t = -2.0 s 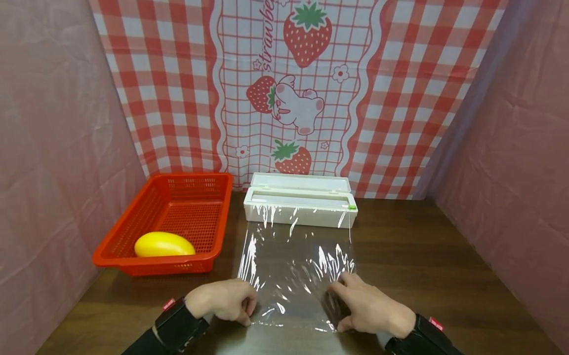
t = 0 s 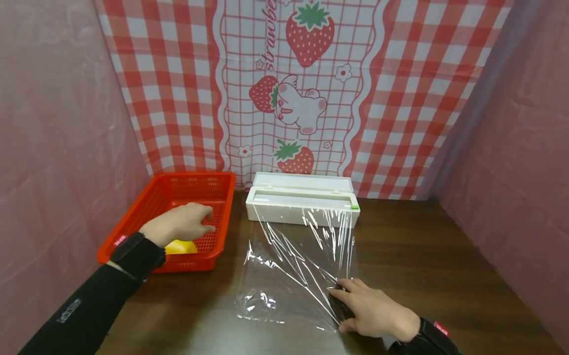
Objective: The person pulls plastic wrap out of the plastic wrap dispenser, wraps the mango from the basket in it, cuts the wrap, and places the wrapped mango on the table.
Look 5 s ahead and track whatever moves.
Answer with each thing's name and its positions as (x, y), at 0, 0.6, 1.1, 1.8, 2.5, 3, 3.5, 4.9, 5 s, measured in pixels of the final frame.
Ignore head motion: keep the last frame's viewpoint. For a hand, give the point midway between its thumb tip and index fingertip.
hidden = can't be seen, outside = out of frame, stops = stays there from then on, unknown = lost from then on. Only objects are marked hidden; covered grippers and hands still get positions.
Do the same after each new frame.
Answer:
yellow mango: (175, 247) (175, 247) (172, 245) (173, 242) (179, 229) (191, 214) (224, 209) (294, 267) (298, 272)
left hand: (220, 227) (200, 236) (183, 243) (189, 240) (198, 222) (210, 211) (242, 209) (308, 268) (312, 272)

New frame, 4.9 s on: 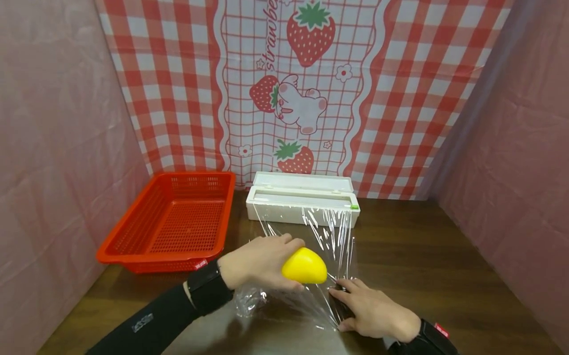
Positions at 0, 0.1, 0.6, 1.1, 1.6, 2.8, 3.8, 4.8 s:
yellow mango: (295, 266) (299, 271) (315, 300) (313, 310) (315, 309) (313, 305) (307, 302) (306, 301)
clear plastic wrap sheet: (304, 245) (304, 245) (304, 245) (304, 245) (304, 245) (304, 245) (300, 261) (299, 260)
left hand: (308, 267) (312, 271) (328, 298) (327, 311) (327, 309) (328, 307) (295, 299) (288, 293)

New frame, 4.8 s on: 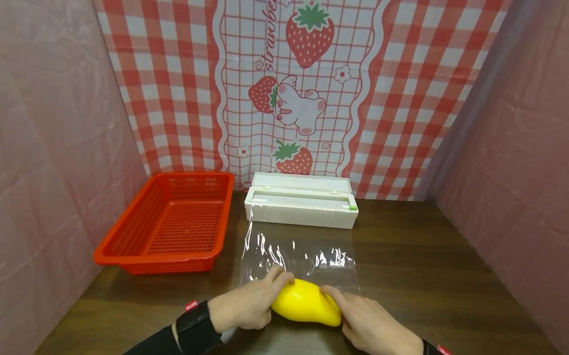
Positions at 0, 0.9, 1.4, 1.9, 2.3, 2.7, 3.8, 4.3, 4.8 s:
yellow mango: (305, 302) (307, 290) (307, 282) (307, 274) (309, 271) stops
clear plastic wrap sheet: (300, 261) (300, 255) (300, 251) (300, 248) (300, 246) stops
left hand: (286, 294) (288, 280) (290, 271) (292, 264) (293, 258) (294, 258) (303, 258) stops
right hand: (336, 303) (336, 293) (335, 284) (336, 272) (336, 265) (336, 261) (333, 260) (332, 262) (334, 253)

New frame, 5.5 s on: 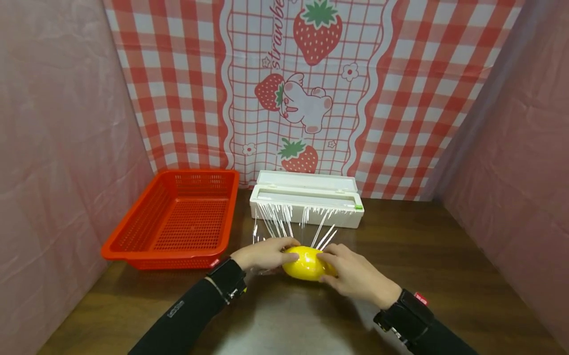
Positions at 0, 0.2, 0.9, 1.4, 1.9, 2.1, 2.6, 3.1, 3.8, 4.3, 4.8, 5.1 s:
yellow mango: (310, 263) (310, 263) (310, 262) (310, 259) (311, 254) (311, 252) (310, 247) (309, 241) (310, 233) (311, 231) stops
clear plastic wrap sheet: (304, 240) (304, 239) (305, 237) (304, 235) (304, 233) (304, 233) (305, 230) stops
left hand: (306, 253) (306, 252) (304, 243) (309, 261) (307, 252) (307, 250) (309, 243) (305, 238) (303, 227) (304, 223) stops
right hand: (323, 267) (322, 268) (322, 263) (322, 260) (323, 250) (323, 251) (323, 249) (323, 243) (324, 231) (325, 225) stops

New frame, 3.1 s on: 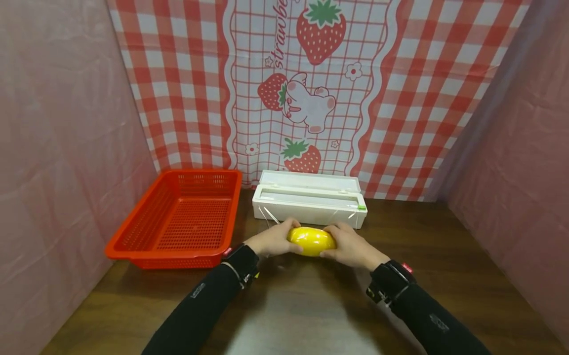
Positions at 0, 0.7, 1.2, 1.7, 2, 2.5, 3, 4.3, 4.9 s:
yellow mango: (312, 242) (313, 233) (314, 231) stops
left hand: (308, 238) (306, 228) (307, 223) (305, 220) (305, 220) (304, 218) (303, 216) (278, 202) (272, 199)
right hand: (326, 243) (327, 231) (328, 226) (328, 223) (328, 222) (329, 221) (330, 224) (354, 206) (358, 209)

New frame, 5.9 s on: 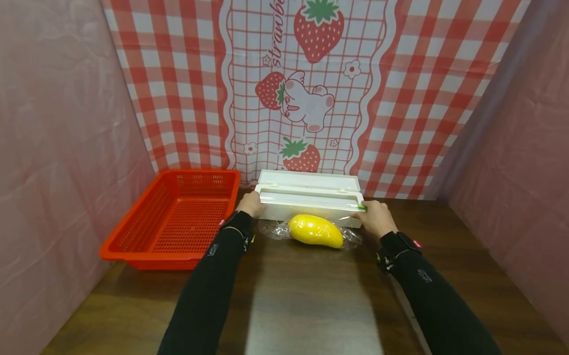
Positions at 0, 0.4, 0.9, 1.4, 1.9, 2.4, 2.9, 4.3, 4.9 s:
clear plastic wrap sheet: (311, 229) (311, 229) (310, 229) (281, 230) stops
left hand: (268, 203) (268, 202) (267, 202) (266, 198) (315, 197) (367, 211) (369, 214) (364, 210) (362, 207)

